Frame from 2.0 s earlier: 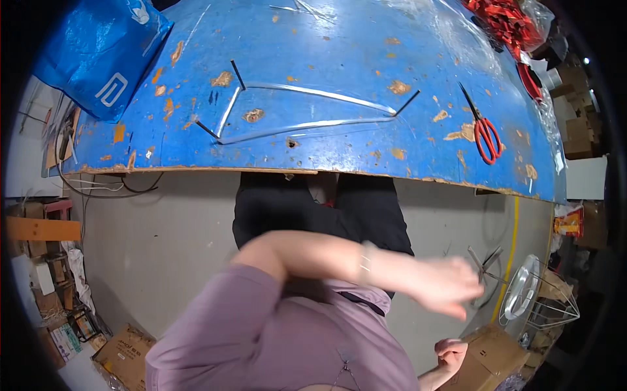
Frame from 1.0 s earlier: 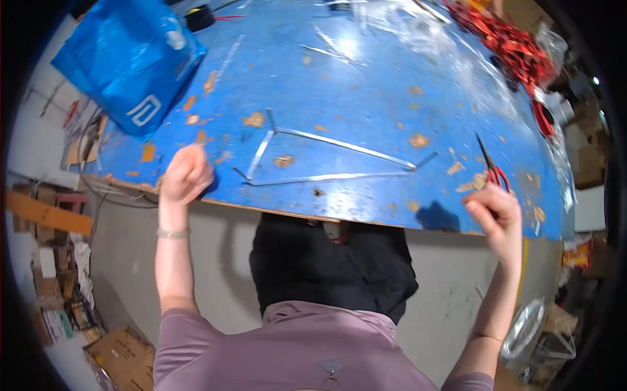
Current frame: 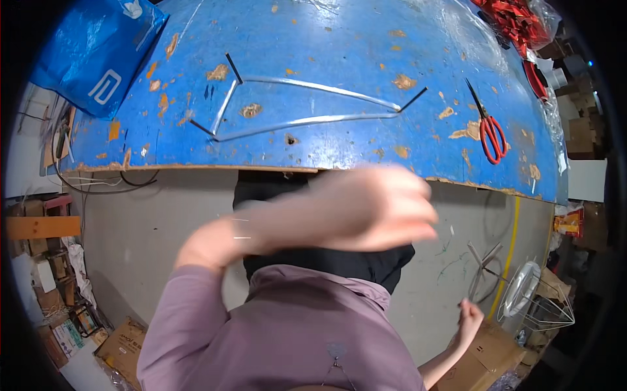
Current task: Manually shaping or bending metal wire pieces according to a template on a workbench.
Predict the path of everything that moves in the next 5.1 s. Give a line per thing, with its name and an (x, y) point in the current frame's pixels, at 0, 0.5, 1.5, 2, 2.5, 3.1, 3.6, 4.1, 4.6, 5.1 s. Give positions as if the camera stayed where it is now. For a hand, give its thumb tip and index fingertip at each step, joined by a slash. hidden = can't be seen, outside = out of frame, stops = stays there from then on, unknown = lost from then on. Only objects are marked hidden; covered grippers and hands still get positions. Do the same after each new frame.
thin silver metal wire: (439, 230) (392, 269) (377, 102) (448, 177) (444, 182) (450, 172) (452, 174) (456, 177) (458, 174) (460, 175)
left hand: (429, 237)/(427, 221) (352, 263)/(346, 275) (237, 71)/(243, 63) (358, 162)/(372, 108) (414, 159)/(395, 105) (310, 125)/(244, 93) (305, 119)/(236, 96) (297, 99)/(231, 83) (245, 176)/(217, 148) (236, 165)/(226, 142)
right hand: (464, 300)/(459, 308) (471, 309)/(473, 310) (515, 146)/(522, 164) (511, 227)/(511, 245) (501, 236)/(499, 253) (501, 230)/(500, 240) (501, 230)/(499, 240) (501, 229)/(501, 245) (503, 227)/(501, 240) (501, 226)/(502, 240)

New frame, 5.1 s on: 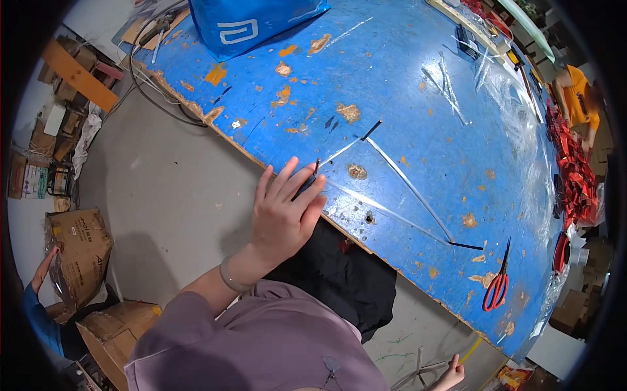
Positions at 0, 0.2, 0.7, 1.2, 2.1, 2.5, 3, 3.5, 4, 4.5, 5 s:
left hand: (315, 204)/(321, 180) (313, 204)/(321, 183) (314, 203)/(320, 176) (312, 149)/(305, 144) (334, 159)/(347, 148) (327, 159)/(348, 148) (302, 170)/(328, 158) (308, 173)/(332, 163) (377, 238)/(395, 187) (395, 195)/(362, 145) (400, 196)/(367, 143)

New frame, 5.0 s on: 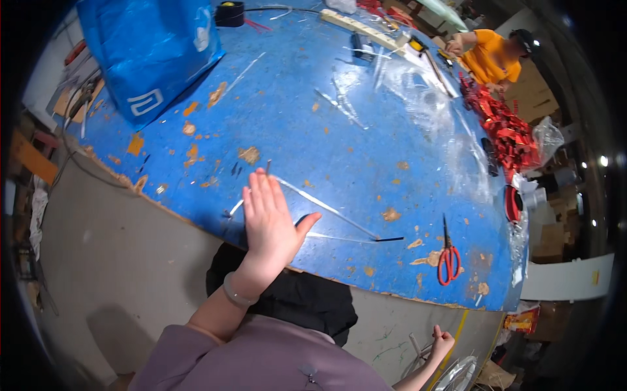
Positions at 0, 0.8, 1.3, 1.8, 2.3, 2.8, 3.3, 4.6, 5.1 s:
thin silver metal wire: (409, 283) (408, 283) (404, 288) (394, 300) (388, 385) (347, 291) (340, 168) (407, 362) (370, 362)
left hand: (314, 215)/(271, 178) (356, 247)/(350, 209) (351, 248)/(348, 210) (394, 353)/(417, 330) (385, 389)/(382, 390) (191, 209)/(193, 229) (220, 132)/(230, 132) (411, 374)/(418, 366) (355, 349)/(344, 357)
right hand: (436, 327)/(435, 337) (440, 326)/(437, 338) (441, 334)/(438, 346) (432, 356)/(427, 367) (400, 390)/outside (426, 335)/(426, 335) (446, 200)/(444, 205) (408, 381)/(405, 386) (406, 389)/(405, 389)

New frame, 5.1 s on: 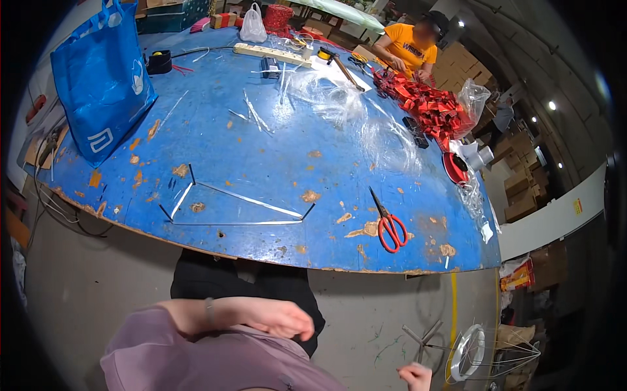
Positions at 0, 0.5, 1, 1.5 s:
thin silver metal wire: (343, 347) (298, 317) (242, 206) (268, 189)
left hand: (313, 330)/(306, 342) (215, 289)/(211, 302) (126, 187)/(134, 197) (188, 175)/(189, 175)
right hand: (401, 369)/(401, 370) (387, 330)/(390, 327) (344, 228)/(347, 225) (350, 201)/(358, 206)

